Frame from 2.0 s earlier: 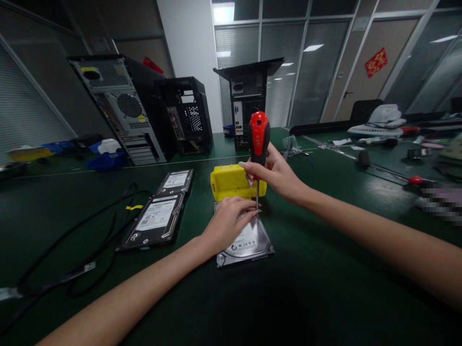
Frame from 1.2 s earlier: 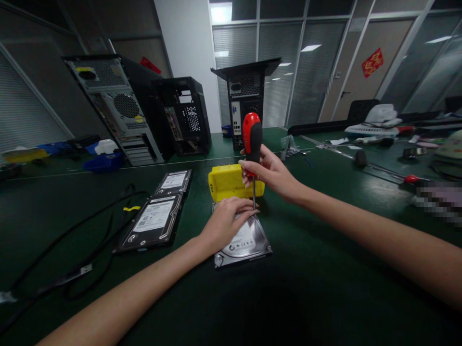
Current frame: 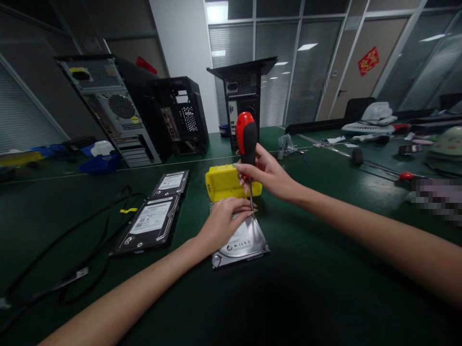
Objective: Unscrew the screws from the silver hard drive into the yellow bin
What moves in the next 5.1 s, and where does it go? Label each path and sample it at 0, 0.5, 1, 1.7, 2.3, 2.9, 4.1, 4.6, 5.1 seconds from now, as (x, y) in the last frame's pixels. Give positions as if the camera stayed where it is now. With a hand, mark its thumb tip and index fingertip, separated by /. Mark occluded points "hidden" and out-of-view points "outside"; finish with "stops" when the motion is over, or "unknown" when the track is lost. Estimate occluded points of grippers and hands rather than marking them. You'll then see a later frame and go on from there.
left hand: (253, 212)/(257, 209) (251, 210)/(257, 208) (252, 210)/(257, 209) (252, 211)/(258, 208) (253, 211)/(258, 209) (253, 211)/(258, 208) (249, 204)/(256, 210) stops
right hand: (236, 167)/(241, 156) (238, 163)/(235, 150) (234, 171)/(237, 159) (239, 162)/(238, 152) (238, 165)/(238, 159) (239, 161)/(242, 152) (244, 156)/(247, 149) (243, 157)/(240, 147) (244, 154)/(239, 148)

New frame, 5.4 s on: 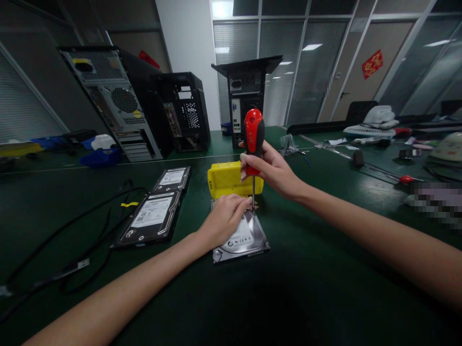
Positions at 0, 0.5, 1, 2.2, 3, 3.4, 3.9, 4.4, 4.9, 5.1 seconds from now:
right hand: (243, 160)/(244, 149) (247, 153)/(247, 147) (242, 161)/(240, 146) (243, 161)/(243, 152) (246, 153)/(250, 153) (251, 146)/(243, 152) (249, 149)/(251, 155) (245, 156)/(250, 152) (255, 143)/(246, 153) (246, 153)/(250, 155)

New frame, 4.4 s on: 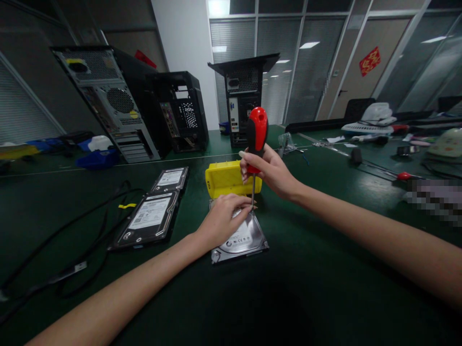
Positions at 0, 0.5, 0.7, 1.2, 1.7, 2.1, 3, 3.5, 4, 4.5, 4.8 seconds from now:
left hand: (252, 209)/(256, 205) (252, 208)/(257, 205) (253, 208)/(257, 204) (250, 203)/(255, 205) (249, 202)/(256, 203) (249, 202)/(255, 203) (237, 198)/(240, 196) (236, 200)/(239, 190) (237, 201)/(239, 197) (237, 201)/(240, 196) (238, 201)/(238, 192)
right hand: (241, 156)/(246, 152) (251, 142)/(242, 152) (242, 153)/(247, 154) (251, 143)/(238, 149) (247, 147)/(244, 150) (242, 154)/(246, 155) (244, 149)/(248, 154) (243, 150)/(246, 151) (247, 149)/(243, 155) (242, 156)/(249, 154) (254, 141)/(248, 141)

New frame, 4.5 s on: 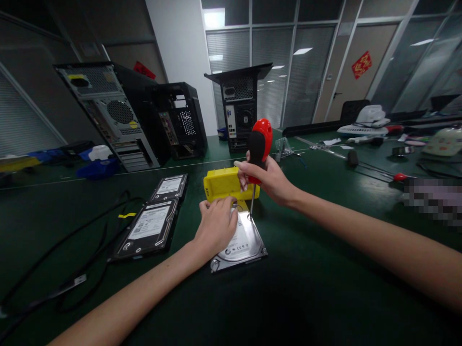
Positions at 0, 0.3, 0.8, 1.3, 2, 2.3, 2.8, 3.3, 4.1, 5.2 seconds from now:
red and black screwdriver: (258, 157) (255, 155) (257, 156) (254, 155) (256, 159) (255, 159) (315, 166) (345, 208) (355, 219) (366, 221)
silver hard drive: (237, 237) (237, 237) (237, 237) (237, 237) (240, 249) stops
left hand: (236, 208)/(238, 203) (237, 208)/(236, 199) (237, 208)/(238, 199) (237, 209)/(239, 200) (240, 214)/(242, 207) (239, 216)/(241, 207) (249, 246)/(254, 237) (272, 275)/(275, 265) (274, 276)/(279, 269) (276, 277)/(283, 268)
right hand: (237, 166)/(245, 163) (248, 152)/(243, 151) (234, 163)/(246, 162) (237, 161)/(244, 161) (240, 160)/(248, 164) (239, 163)/(247, 166) (311, 145)/(295, 167) (334, 209)/(319, 207) (341, 226)/(327, 217) (344, 235)/(329, 215)

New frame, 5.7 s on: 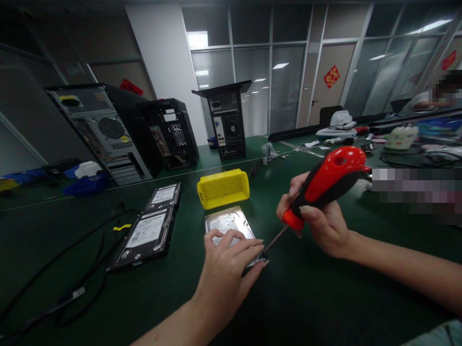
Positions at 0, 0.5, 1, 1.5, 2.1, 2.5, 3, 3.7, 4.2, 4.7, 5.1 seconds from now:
red and black screwdriver: (313, 195) (311, 194) (285, 189) (259, 187) (251, 188) (256, 189) stops
right hand: (301, 206)/(293, 195) (298, 206)/(290, 195) (269, 204)/(262, 198) (247, 213)/(245, 202) (249, 220)/(244, 211) (249, 228)/(245, 219) (252, 219)/(242, 214) (253, 219)/(239, 213) (253, 218)/(239, 211) (253, 219)/(238, 211) (249, 224)/(242, 213)

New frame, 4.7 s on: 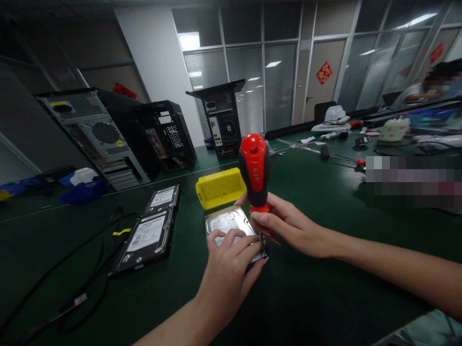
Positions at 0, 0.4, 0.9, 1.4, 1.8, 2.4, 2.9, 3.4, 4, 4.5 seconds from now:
red and black screwdriver: (256, 185) (257, 185) (250, 184) (251, 187) (255, 179) (251, 181) (255, 178) (250, 182) (254, 176) (249, 176)
right hand: (251, 215)/(237, 208) (249, 220)/(241, 210) (250, 218)/(240, 212) (248, 222)/(244, 215) (250, 208)/(245, 208) (253, 201)/(245, 212) (248, 206)/(243, 201) (251, 199)/(246, 209) (251, 194)/(238, 196) (242, 207)/(240, 194)

